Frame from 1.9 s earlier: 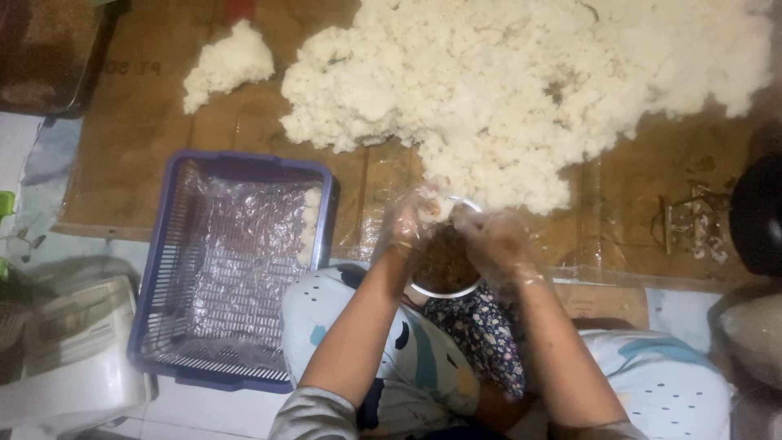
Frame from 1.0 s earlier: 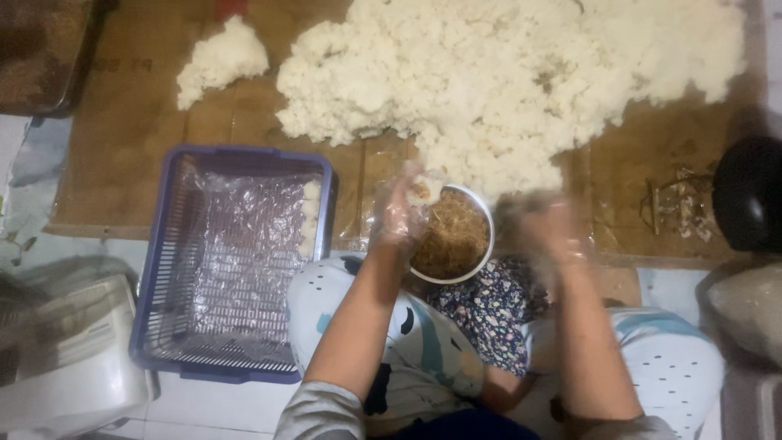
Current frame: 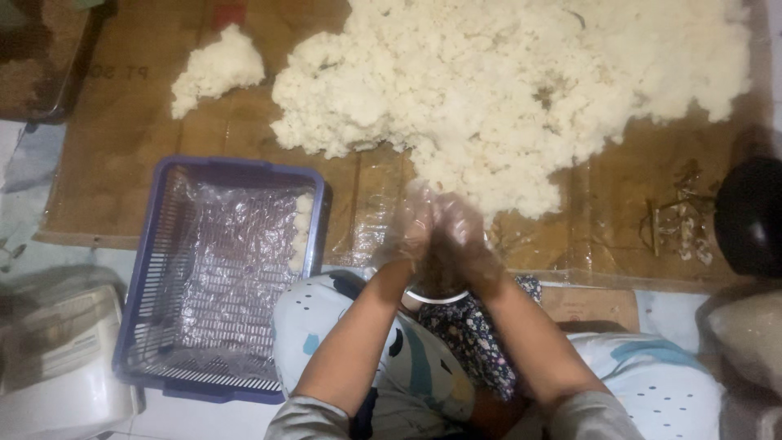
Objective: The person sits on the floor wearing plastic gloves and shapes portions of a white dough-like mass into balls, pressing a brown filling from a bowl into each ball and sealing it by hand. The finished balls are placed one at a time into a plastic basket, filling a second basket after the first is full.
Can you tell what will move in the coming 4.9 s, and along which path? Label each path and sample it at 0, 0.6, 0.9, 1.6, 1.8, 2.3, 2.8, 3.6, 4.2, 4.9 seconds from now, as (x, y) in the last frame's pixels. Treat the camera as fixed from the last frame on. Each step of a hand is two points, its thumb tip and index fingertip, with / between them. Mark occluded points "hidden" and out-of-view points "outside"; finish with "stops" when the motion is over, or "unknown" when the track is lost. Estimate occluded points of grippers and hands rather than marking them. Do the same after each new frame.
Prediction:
white filled dough ball: (436, 215) (426, 220) (424, 209) (434, 218) (404, 192) (294, 290) (295, 280) stops
white filled dough ball: hidden hidden hidden hidden hidden hidden (539, 189) (436, 220) (423, 206) (436, 221)
left hand: (425, 193)/(426, 195) (423, 193)/(425, 195) (428, 189)/(428, 186) (453, 215)/(448, 197) (411, 202)/(403, 181) (299, 277)/(292, 287) (287, 244)/(281, 241) (430, 186)/(453, 193) (429, 198)/(425, 190) (440, 207)/(441, 194)
right hand: (439, 205)/(433, 189) (424, 220)/(419, 214) (442, 206)/(441, 186) (532, 187)/(536, 189) (540, 191)/(548, 195) (524, 208)/(529, 220) (525, 171)/(536, 170) (445, 236)/(441, 208) (452, 253)/(448, 254) (452, 212)/(445, 217)

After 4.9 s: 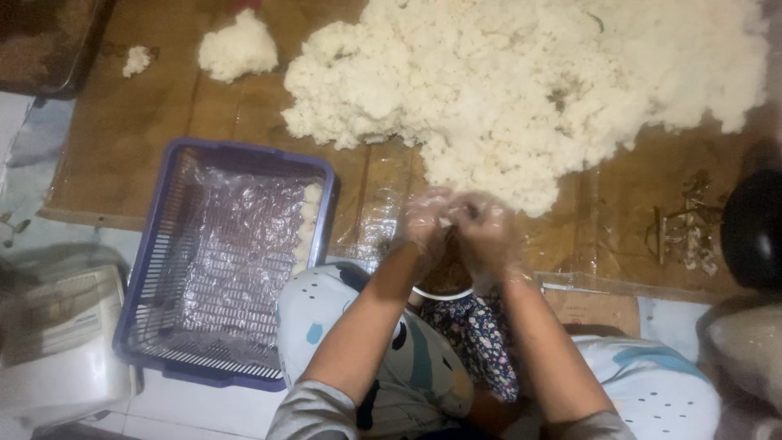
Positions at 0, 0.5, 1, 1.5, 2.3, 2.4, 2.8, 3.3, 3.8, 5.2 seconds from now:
white filled dough ball: (445, 218) (437, 218) (448, 209) (438, 212) (446, 214) (442, 212) (263, 184) (297, 288) (288, 291) (294, 290)
white filled dough ball: hidden hidden hidden hidden hidden hidden hidden hidden (546, 209) (512, 180)
left hand: (449, 203)/(450, 191) (432, 188)/(450, 196) (433, 182)/(438, 196) (439, 191)/(437, 190) (453, 216)/(452, 203) (459, 219)/(462, 202) (294, 190)/(283, 172) (304, 283)/(298, 286) (292, 271)/(284, 257) (448, 161)/(460, 159)
right hand: (461, 209)/(454, 214) (432, 223)/(430, 215) (464, 183)/(447, 197) (442, 208)/(435, 201) (493, 195)/(490, 202) (532, 187)/(528, 193) (544, 193)/(540, 197) (550, 208)/(546, 208) (565, 208)/(561, 204) (504, 197)/(493, 181)

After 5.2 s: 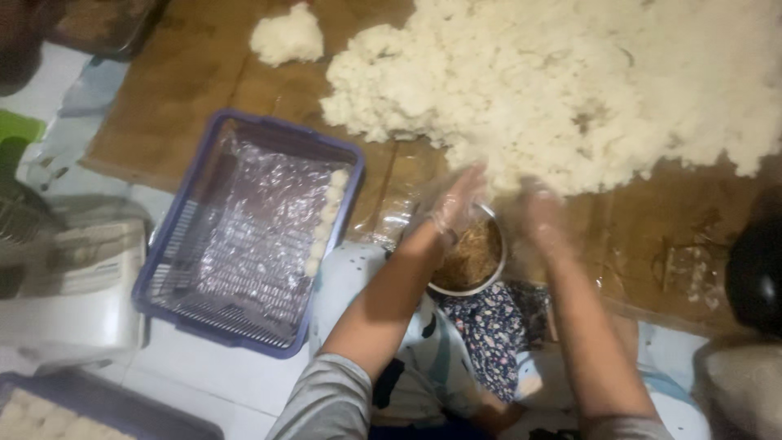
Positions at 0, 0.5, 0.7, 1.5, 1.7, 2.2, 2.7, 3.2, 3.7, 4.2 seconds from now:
white filled dough ball: (532, 189) (457, 195) (454, 191) (466, 199) (466, 197) (457, 214) (469, 182) (466, 212) (449, 158) (310, 288)
left hand: (477, 159)/(486, 161) (450, 171)/(459, 184) (453, 170)/(458, 172) (463, 183)/(472, 187) (463, 185)/(470, 177) (458, 179)/(473, 190) (460, 171)/(468, 185) (467, 191)/(465, 198) (466, 177)/(468, 164) (307, 300)/(303, 289)
right hand: (523, 204)/(513, 189) (460, 195)/(466, 185) (461, 222)/(460, 214) (474, 200)/(473, 198) (493, 192)/(488, 188) (454, 215)/(456, 203) (484, 187)/(472, 176) (481, 207)/(481, 201) (545, 202)/(551, 199) (541, 212)/(551, 209)

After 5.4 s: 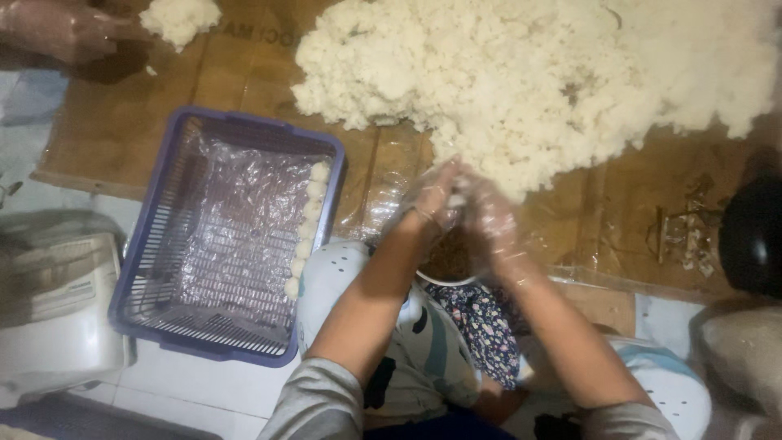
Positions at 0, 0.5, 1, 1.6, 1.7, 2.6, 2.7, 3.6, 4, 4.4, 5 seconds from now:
white filled dough ball: (457, 196) (446, 183) (457, 190) (459, 185) (458, 188) (455, 201) (456, 201) (458, 195) (455, 197) (460, 192) (252, 234)
left hand: (452, 158)/(467, 168) (442, 155)/(449, 157) (450, 171)/(454, 174) (456, 167)/(460, 169) (462, 175)/(459, 173) (447, 162)/(451, 170) (452, 162)/(444, 168) (449, 163)/(448, 171) (445, 163)/(452, 177) (471, 183)/(471, 187) (269, 223)/(264, 220)
right hand: (473, 190)/(465, 179) (463, 200)/(460, 196) (469, 193)/(467, 189) (479, 193)/(475, 180) (476, 195)/(474, 183) (451, 189)/(445, 177) (452, 182)/(448, 171) (460, 189)/(459, 169) (467, 197)/(461, 189) (518, 170)/(523, 175) (524, 197)/(532, 196)

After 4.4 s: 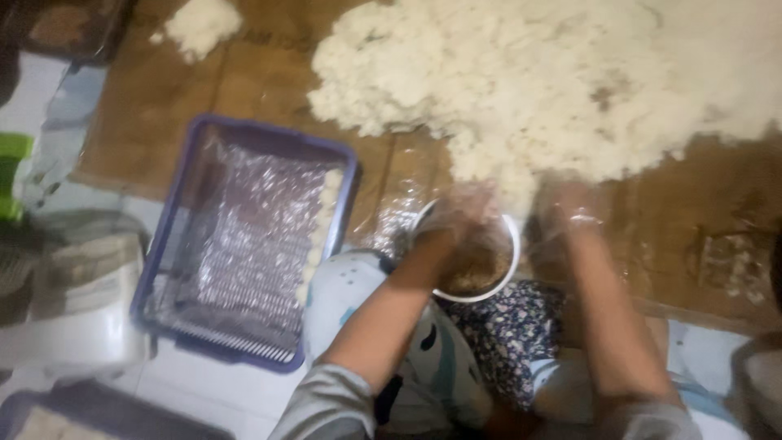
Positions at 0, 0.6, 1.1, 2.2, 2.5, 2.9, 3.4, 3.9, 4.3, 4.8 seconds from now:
white filled dough ball: (477, 203) (266, 239) (302, 309) (296, 315) stops
white filled dough ball: hidden hidden hidden (463, 209) (451, 191) (462, 198) (475, 204) (469, 207) (467, 212) (469, 184)
left hand: (488, 193)/(488, 197) (281, 229)/(278, 226) (304, 301)/(304, 292) (458, 164)/(493, 182) (437, 163)/(458, 182) (465, 195)/(465, 186) (479, 186)/(481, 181) (471, 180)/(480, 183) (467, 173)/(481, 181) (459, 167)/(463, 181)
right hand: (540, 180)/(545, 186) (547, 208)/(556, 207) (555, 199)/(566, 193) (459, 205)/(461, 186) (469, 222)/(478, 202) (487, 231)/(490, 228) (481, 200)/(479, 194) (478, 201)/(478, 194) (470, 209)/(462, 202) (474, 195)/(470, 173)

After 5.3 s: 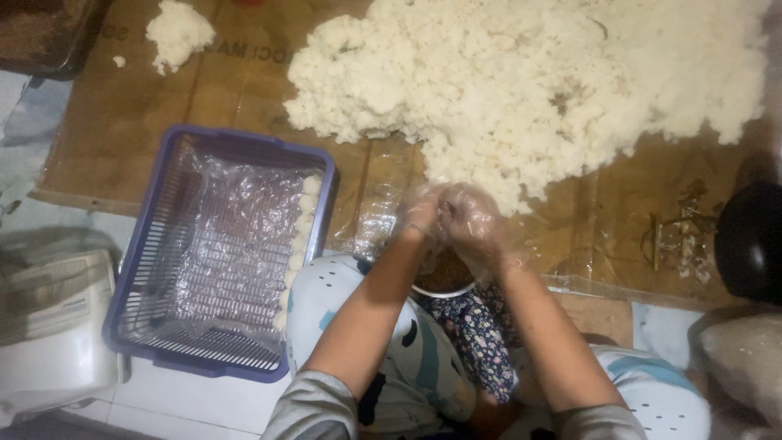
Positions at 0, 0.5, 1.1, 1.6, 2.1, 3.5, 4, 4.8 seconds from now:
white filled dough ball: (442, 210) (444, 209) (422, 163) (274, 335) (280, 340) stops
white filled dough ball: hidden hidden hidden (531, 214) (535, 209) (435, 196) (449, 208) (438, 212)
left hand: (444, 179)/(445, 182) (448, 174)/(434, 172) (432, 187)/(439, 167) (275, 342)/(270, 329) (278, 339)/(272, 328) (443, 194)/(436, 182) (449, 195)/(455, 193) (429, 176)/(453, 187)
right hand: (445, 207)/(442, 209) (453, 205)/(448, 210) (515, 199)/(514, 201) (537, 223)/(536, 222) (525, 224)/(524, 221) (454, 234)/(445, 226) (454, 205)/(450, 195) (434, 215)/(433, 209)

